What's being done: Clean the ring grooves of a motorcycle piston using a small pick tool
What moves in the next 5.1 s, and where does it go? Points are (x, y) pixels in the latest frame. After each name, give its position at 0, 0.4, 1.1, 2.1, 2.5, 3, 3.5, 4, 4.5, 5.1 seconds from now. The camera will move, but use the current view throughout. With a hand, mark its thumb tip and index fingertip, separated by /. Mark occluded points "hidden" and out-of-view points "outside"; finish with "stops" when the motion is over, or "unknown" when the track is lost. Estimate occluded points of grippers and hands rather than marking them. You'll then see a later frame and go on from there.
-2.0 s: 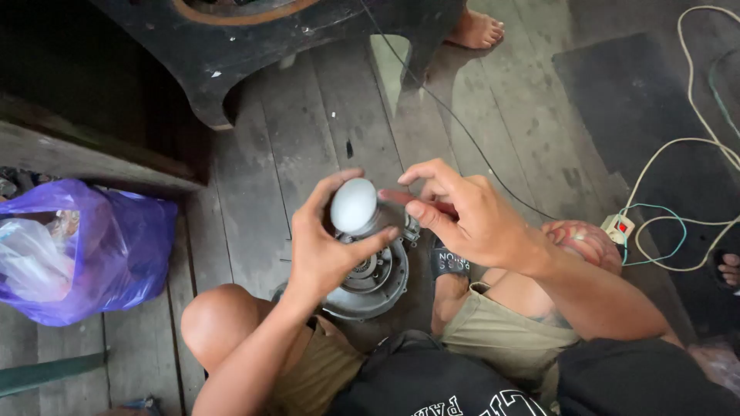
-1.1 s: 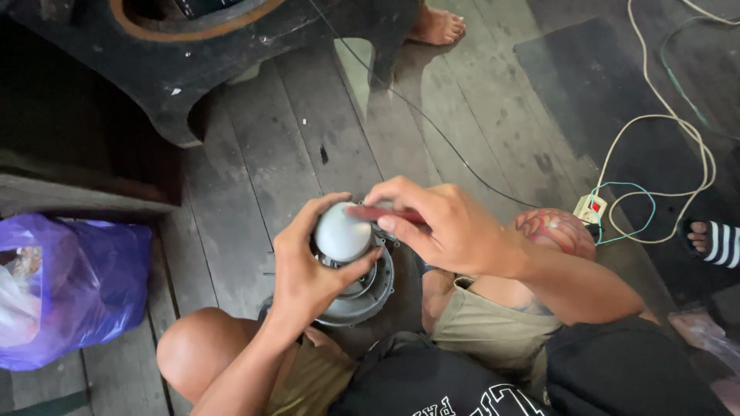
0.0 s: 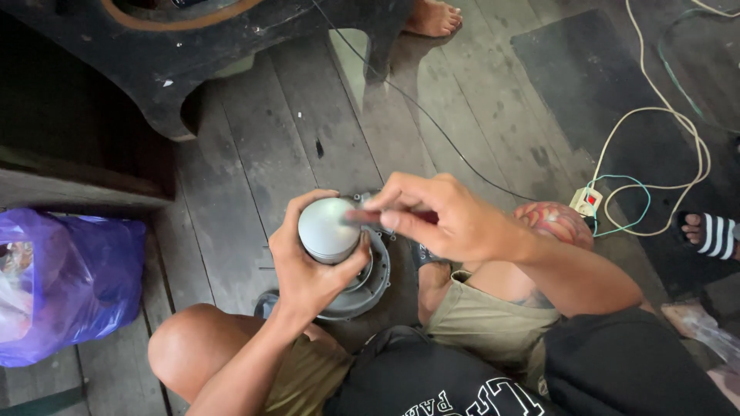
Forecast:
silver motorcycle piston: (330, 231) (323, 223) (331, 239) (327, 234) (329, 231) (326, 232) (336, 232) (349, 231) (350, 228) (346, 226)
small red-handled cleaning tool: (391, 217) (388, 213) (378, 209) (379, 231) (381, 201) (380, 212) (374, 244) (379, 222) (378, 246) (378, 242)
left hand: (366, 239)/(334, 197) (358, 233)/(328, 191) (362, 242)/(333, 204) (359, 241)/(329, 202) (358, 237)/(329, 199) (355, 239)/(325, 200) (374, 241)/(339, 202) (372, 250)/(350, 202) (370, 251)/(348, 200) (374, 245)/(345, 198)
right hand: (383, 217)/(368, 213) (376, 216)/(365, 213) (375, 212)/(365, 209) (375, 231)/(363, 228) (375, 202)/(366, 198) (369, 215)/(360, 213) (369, 249)/(357, 236) (370, 225)/(357, 219) (372, 251)/(358, 247) (374, 245)/(363, 240)

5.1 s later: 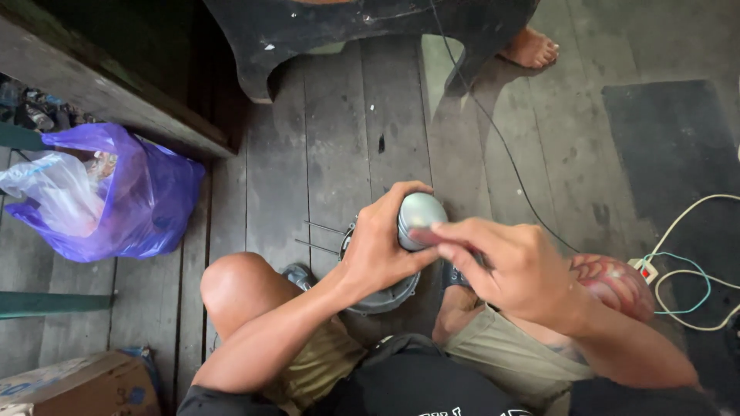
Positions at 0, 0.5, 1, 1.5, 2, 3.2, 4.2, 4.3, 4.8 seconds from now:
silver motorcycle piston: (420, 221) (414, 221) (410, 224) (413, 223) (411, 221) (411, 219) (396, 216) (397, 217) (408, 213)
small red-handled cleaning tool: (452, 244) (460, 214) (476, 226) (476, 240) (471, 227) (463, 219) (451, 217) (451, 217) (456, 208)
left hand: (440, 247)/(428, 193) (432, 243)/(424, 192) (434, 248)/(415, 190) (434, 244)/(418, 191) (433, 243)/(418, 188) (431, 238)/(419, 189) (422, 235)/(404, 184) (420, 241)/(406, 185) (425, 236)/(413, 183)
right hand: (448, 246)/(437, 238) (453, 213)/(443, 204) (464, 230)/(457, 210) (461, 247)/(452, 228) (457, 230)/(449, 212) (452, 221)/(441, 209) (441, 219)/(429, 204) (442, 224)/(430, 211) (449, 208)/(426, 194)

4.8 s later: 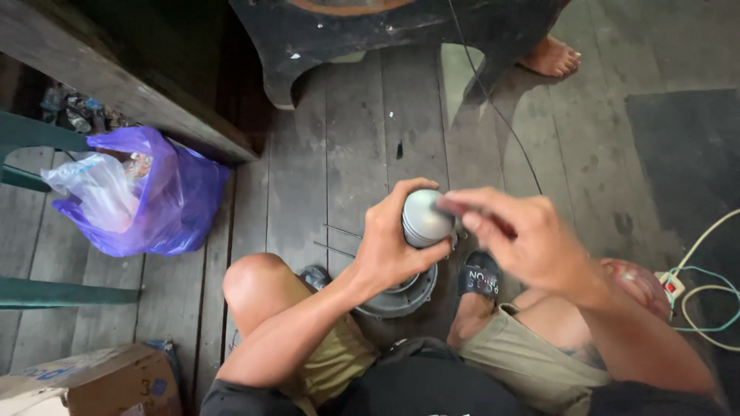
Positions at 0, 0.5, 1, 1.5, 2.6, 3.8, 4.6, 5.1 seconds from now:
silver motorcycle piston: (427, 218) (420, 211) (405, 210) (399, 196) (429, 218) (429, 215) (423, 209) (432, 215)
small red-handled cleaning tool: (475, 215) (476, 211) (461, 221) (455, 226) (478, 215) (478, 211) (487, 224) (487, 209)
left hand: (443, 241)/(432, 189) (453, 233)/(435, 194) (423, 186)/(420, 185) (427, 193)/(413, 176) (436, 242)/(435, 186) (450, 241)/(430, 184) (442, 232)/(418, 183) (446, 222)/(429, 183)
right hand: (468, 214)/(446, 200) (465, 212)/(444, 189) (457, 226)/(446, 207) (447, 228)/(431, 214) (470, 214)/(457, 202) (471, 215)/(458, 198) (476, 226)/(477, 207) (476, 210)/(477, 197)

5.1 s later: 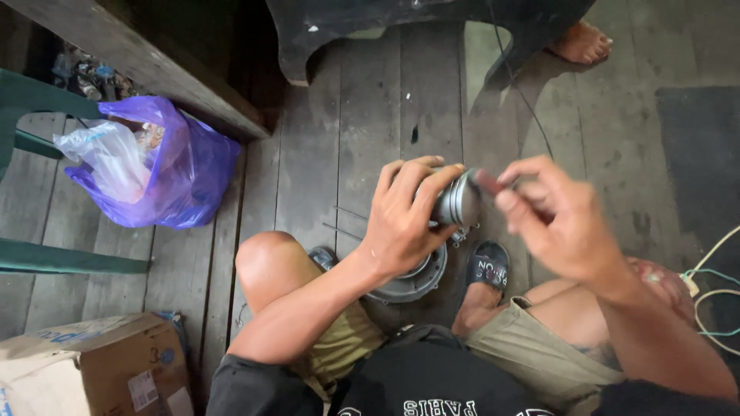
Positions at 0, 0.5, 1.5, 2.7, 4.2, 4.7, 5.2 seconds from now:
silver motorcycle piston: (456, 200) (444, 187) (441, 190) (442, 184) (443, 189) (446, 191) (438, 189)
small red-handled cleaning tool: (512, 198) (499, 212) (496, 217) (472, 221) (471, 217) (501, 204) (500, 206)
left hand: (469, 209)/(455, 167) (470, 212)/(446, 155) (461, 208)/(432, 149) (435, 175)/(448, 179) (433, 196)/(436, 188) (443, 197)/(458, 187) (464, 219)/(463, 180)
right hand: (502, 198)/(502, 184) (487, 207)/(487, 194) (483, 212)/(465, 172) (460, 223)/(461, 211) (460, 220)/(459, 210) (484, 201)/(474, 167) (482, 204)/(457, 163)

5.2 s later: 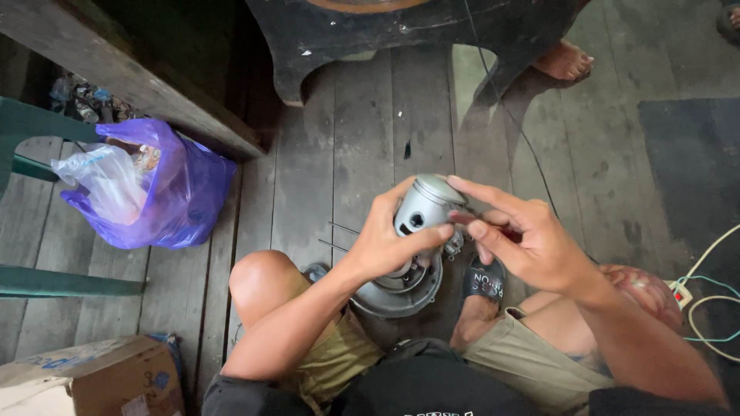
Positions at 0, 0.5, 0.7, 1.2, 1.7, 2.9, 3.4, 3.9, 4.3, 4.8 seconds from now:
silver motorcycle piston: (427, 210) (429, 215) (428, 218) (436, 202) (441, 193) (414, 176) (422, 181) (439, 193) (421, 194) (422, 193)
small red-handled cleaning tool: (487, 226) (493, 225) (493, 228) (477, 228) (487, 207) (488, 209) (485, 208) (486, 207) (485, 221) (481, 211)
left hand: (452, 239)/(450, 201) (453, 229)/(451, 206) (448, 232)/(453, 214) (447, 223)/(422, 164) (423, 202)/(442, 170) (389, 164)/(422, 170) (409, 179)/(433, 175) (452, 223)/(422, 174) (442, 223)/(400, 175) (446, 215)/(408, 174)
right hand: (469, 224)/(444, 185) (481, 225)/(458, 182) (480, 226)/(457, 187) (463, 228)/(450, 180) (486, 186)/(459, 167) (472, 209)/(466, 162) (469, 209)/(464, 156) (473, 204)/(460, 153) (475, 216)/(455, 163) (474, 204)/(453, 163)

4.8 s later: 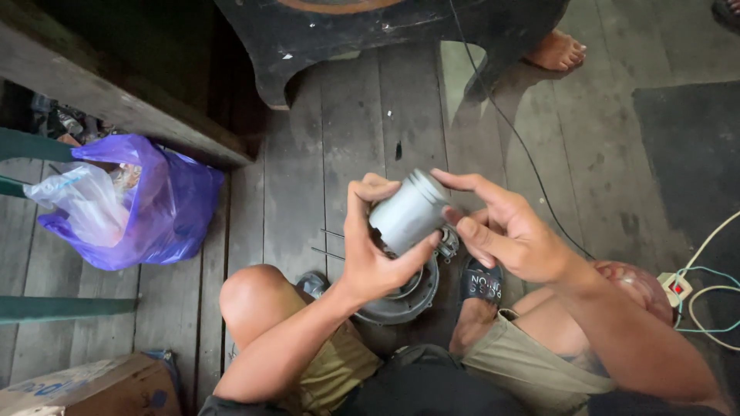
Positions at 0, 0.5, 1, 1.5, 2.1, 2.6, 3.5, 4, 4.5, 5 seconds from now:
silver motorcycle piston: (408, 213) (436, 197) (413, 204) (414, 201) (433, 220) (428, 226) (419, 238) (419, 249) (429, 234) (424, 221)
small red-handled cleaning tool: (472, 229) (484, 215) (475, 232) (470, 226) (485, 226) (484, 236) (483, 248) (492, 261) (480, 249) (461, 231)
left hand: (435, 236)/(392, 194) (435, 223)/(450, 210) (421, 224)/(404, 181) (398, 204)/(413, 182) (418, 227)/(442, 195) (418, 233)/(426, 210) (404, 239)/(424, 218) (402, 251)/(432, 227) (456, 270)/(418, 213) (441, 249)/(405, 200)
right hand: (463, 223)/(440, 178) (468, 191)/(443, 176) (463, 235)/(452, 179) (460, 226)/(459, 213) (469, 223)/(449, 188) (479, 238)/(460, 198) (469, 249)/(449, 208) (472, 266)/(449, 227) (465, 253)/(453, 219) (454, 232)/(446, 203)

